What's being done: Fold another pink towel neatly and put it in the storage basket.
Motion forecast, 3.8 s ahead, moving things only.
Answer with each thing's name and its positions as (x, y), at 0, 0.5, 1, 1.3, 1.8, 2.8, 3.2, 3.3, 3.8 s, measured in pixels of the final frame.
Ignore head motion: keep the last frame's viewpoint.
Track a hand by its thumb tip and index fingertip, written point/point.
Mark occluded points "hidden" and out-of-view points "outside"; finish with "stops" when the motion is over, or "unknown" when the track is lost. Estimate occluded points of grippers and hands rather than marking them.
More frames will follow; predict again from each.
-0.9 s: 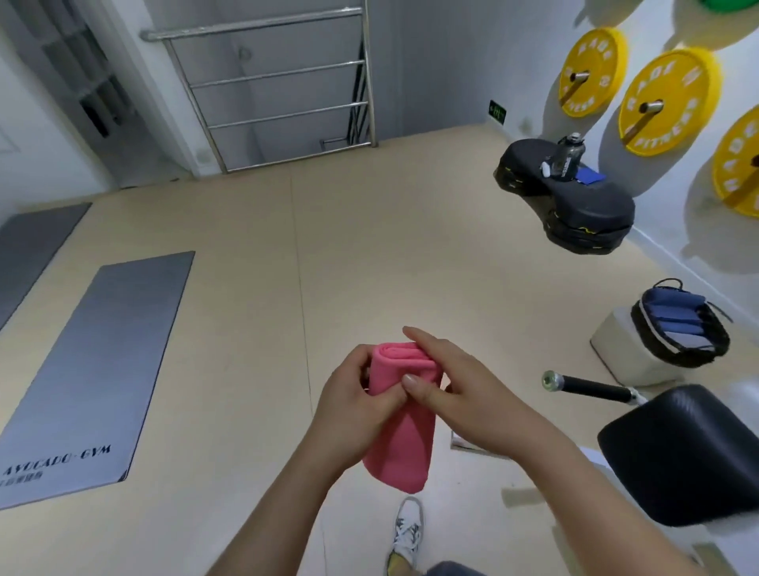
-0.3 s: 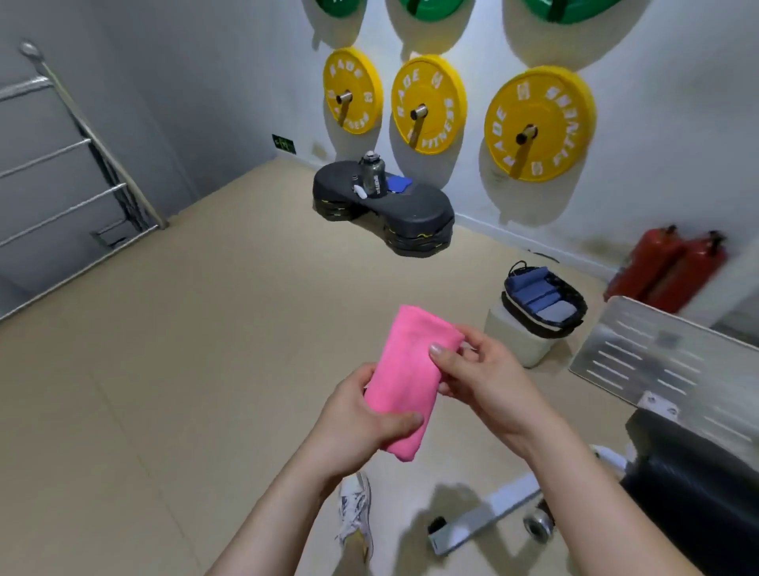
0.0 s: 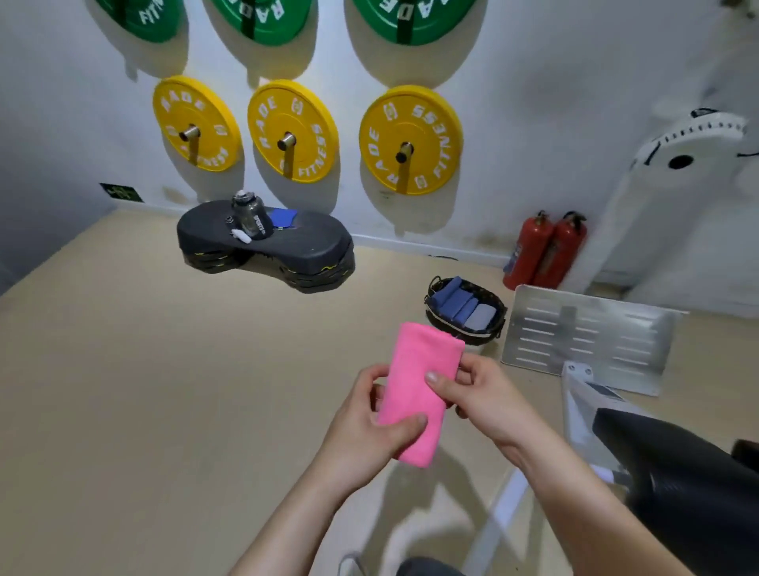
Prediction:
folded coral-pink towel: (420, 392) (478, 271) (480, 284) (475, 307) (474, 311) (474, 308) (473, 307) (473, 309) (474, 298)
folded blue towel: (445, 292) (445, 292) (449, 291) (447, 315) (450, 326) (448, 328) (449, 324) (450, 323) (451, 316)
left hand: (424, 425)/(401, 377) (470, 274)/(467, 257) (454, 275)/(453, 268) (452, 295)/(452, 286) (459, 300)/(461, 291) (454, 315)/(477, 295) (458, 314)/(472, 292) (464, 315)/(470, 293) (466, 301)/(470, 287)
right hand: (427, 380)/(425, 373) (488, 268)/(485, 269) (487, 281)/(489, 280) (481, 302)/(484, 302) (480, 305)/(483, 306) (458, 312)/(467, 303) (467, 310)/(480, 296) (466, 311)/(479, 299) (478, 296)/(482, 289)

